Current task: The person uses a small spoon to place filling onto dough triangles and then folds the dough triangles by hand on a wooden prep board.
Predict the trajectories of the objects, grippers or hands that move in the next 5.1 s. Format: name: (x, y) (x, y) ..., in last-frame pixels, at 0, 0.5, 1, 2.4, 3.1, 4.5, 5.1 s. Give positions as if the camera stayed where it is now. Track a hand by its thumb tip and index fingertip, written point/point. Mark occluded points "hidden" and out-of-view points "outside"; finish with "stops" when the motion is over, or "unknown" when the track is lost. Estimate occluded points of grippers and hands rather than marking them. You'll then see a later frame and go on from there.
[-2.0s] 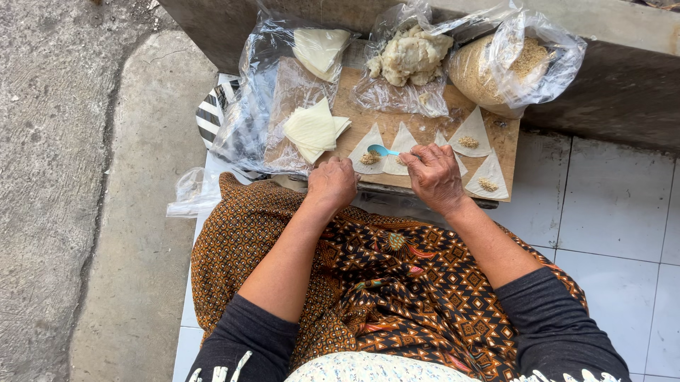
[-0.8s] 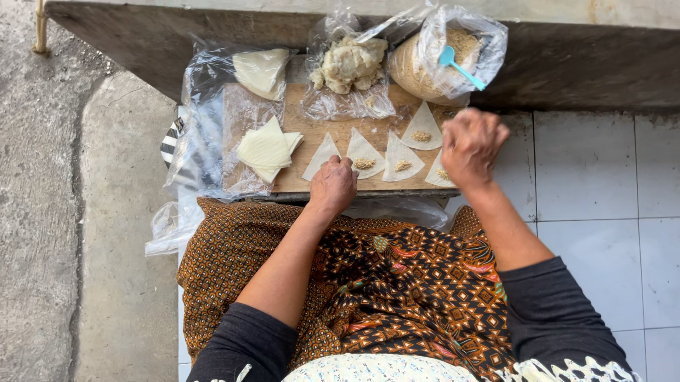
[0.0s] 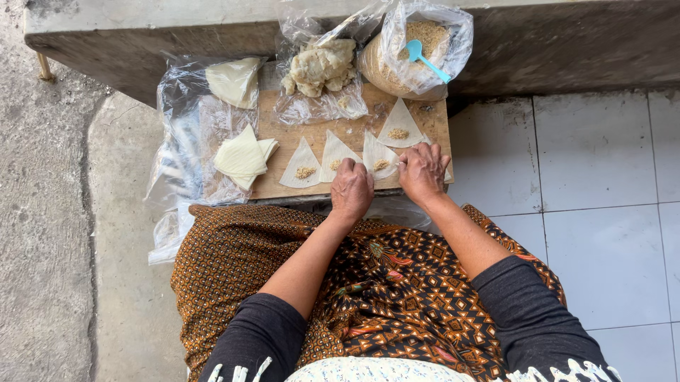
left hand: (370, 175)/(362, 172) (368, 171)/(364, 167) (371, 166)/(366, 155) (379, 169)/(376, 165) (365, 167)/(367, 163) stops
right hand: (403, 165)/(404, 161) (403, 165)/(405, 157) (397, 167)/(397, 160) (388, 161)/(387, 155) (386, 162)/(382, 158) (388, 166)/(381, 163) (383, 177)/(380, 160)

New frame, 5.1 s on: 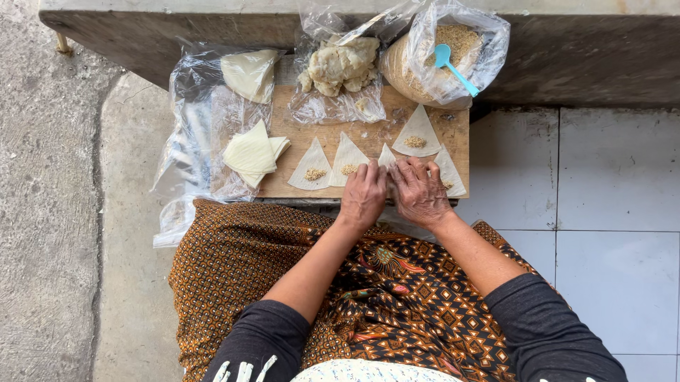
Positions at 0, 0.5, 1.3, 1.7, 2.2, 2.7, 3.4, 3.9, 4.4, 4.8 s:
dough triangle with filling: (387, 160) (387, 158) (370, 165) hidden hidden hidden hidden hidden hidden hidden
left hand: (377, 183)/(380, 170) (378, 174)/(380, 150) (335, 239)/(331, 239) (317, 185)/(314, 184) (341, 175)/(336, 169) (346, 168)/(343, 158) (348, 169)/(350, 166) (351, 170)/(351, 169) (347, 171)/(348, 167) (346, 166)/(348, 163)
right hand: (398, 185)/(396, 166) (394, 179)/(393, 152) (378, 175)/(378, 170) (376, 172)/(384, 168) (376, 164)/(378, 163) (368, 164)/(366, 160) (367, 180)/(356, 172) (367, 167)/(368, 163) (361, 169)/(360, 162) (363, 162)/(367, 159)

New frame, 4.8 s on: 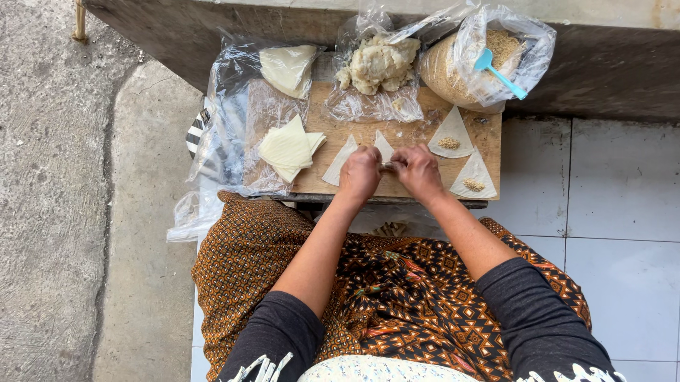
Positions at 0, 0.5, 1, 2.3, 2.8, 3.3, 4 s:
left hand: (374, 165)/(376, 163) (375, 170)/(376, 158) (379, 173)/(374, 145) (330, 174)/(321, 171) (333, 171)/(328, 169) (341, 171)/(337, 161) (336, 173)/(345, 169)
right hand: (390, 162)/(394, 160) (397, 158)/(388, 152) (389, 174)/(390, 144) (382, 199)/(391, 200) (364, 179)/(368, 178) (361, 176)/(359, 168) (359, 183)/(354, 175)

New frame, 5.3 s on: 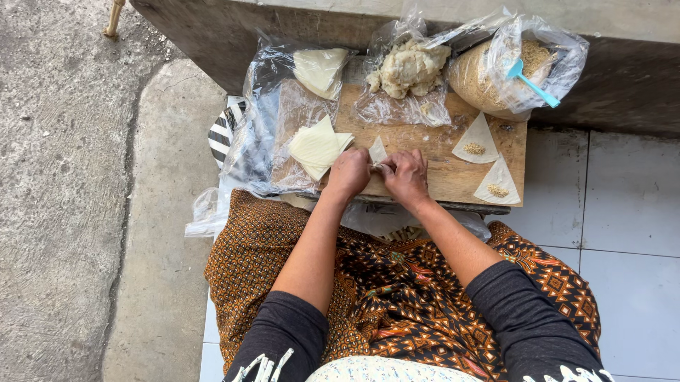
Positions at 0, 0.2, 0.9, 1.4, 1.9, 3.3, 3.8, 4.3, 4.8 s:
dough triangle with filling: (476, 142) (476, 142) (476, 142) (476, 142) (476, 142) (497, 153) (490, 159) (460, 188) (456, 186)
left hand: (364, 162)/(364, 163) (361, 165)/(365, 165) (367, 167)/(371, 163) (371, 179)/(368, 151) (373, 163)/(369, 140) (461, 160)/(456, 157) (452, 160)/(451, 156) (429, 186)/(427, 183) (427, 191)/(428, 177)
right hand: (382, 167)/(387, 167) (385, 164)/(384, 161) (382, 166)/(384, 160) (383, 180)/(383, 155) (384, 158)/(387, 134) (493, 165)/(494, 163) (483, 164)/(484, 161) (454, 194)/(450, 188) (454, 199)/(448, 191)

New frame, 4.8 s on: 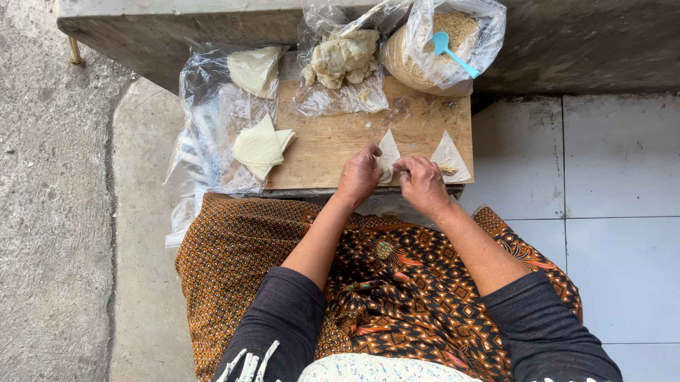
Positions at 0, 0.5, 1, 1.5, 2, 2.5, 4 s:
left hand: (379, 169)/(377, 155) (376, 169)/(382, 160) (378, 173)/(381, 169) (376, 169)/(377, 166) (380, 164)/(374, 160) (371, 163)/(377, 158) (385, 176)/(390, 151)
right hand: (405, 173)/(398, 166) (397, 177)/(392, 171) (396, 168)/(398, 164) (396, 175)/(392, 167) (393, 163)/(396, 160) (394, 160)/(397, 158) (422, 145)/(395, 137)

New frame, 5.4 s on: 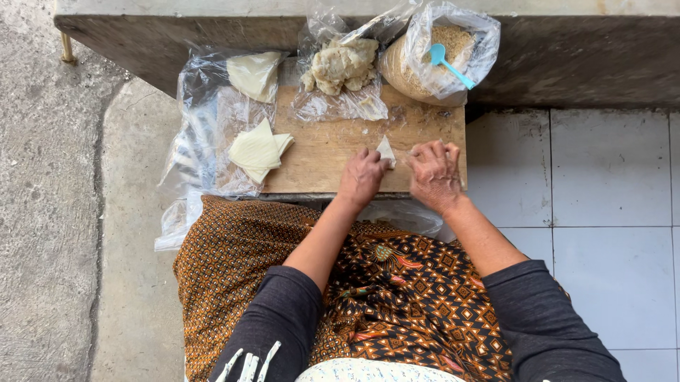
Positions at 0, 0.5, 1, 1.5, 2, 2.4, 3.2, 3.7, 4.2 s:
dough triangle with filling: (386, 155) (388, 157) (385, 155) (383, 149) (382, 136) (377, 184) hidden hidden hidden
dough triangle with filling: (447, 167) (447, 167) (447, 167) (447, 167) (447, 167) (447, 167) (459, 170) stops
left hand: (376, 167)/(387, 159) (375, 163)/(379, 164) (371, 161)/(377, 161) (368, 162)/(375, 147) (350, 155)/(354, 148) (379, 293)/(376, 289) (425, 176)/(414, 171) (436, 176)/(431, 168) (428, 177)/(424, 162)
right hand: (417, 168)/(408, 161) (394, 171)/(395, 162) (395, 162)/(395, 151) (383, 164)/(392, 138) (383, 145)/(389, 125) (384, 186)/(382, 179) (450, 185)/(456, 177) (449, 182)/(451, 173) (451, 188)/(444, 179)

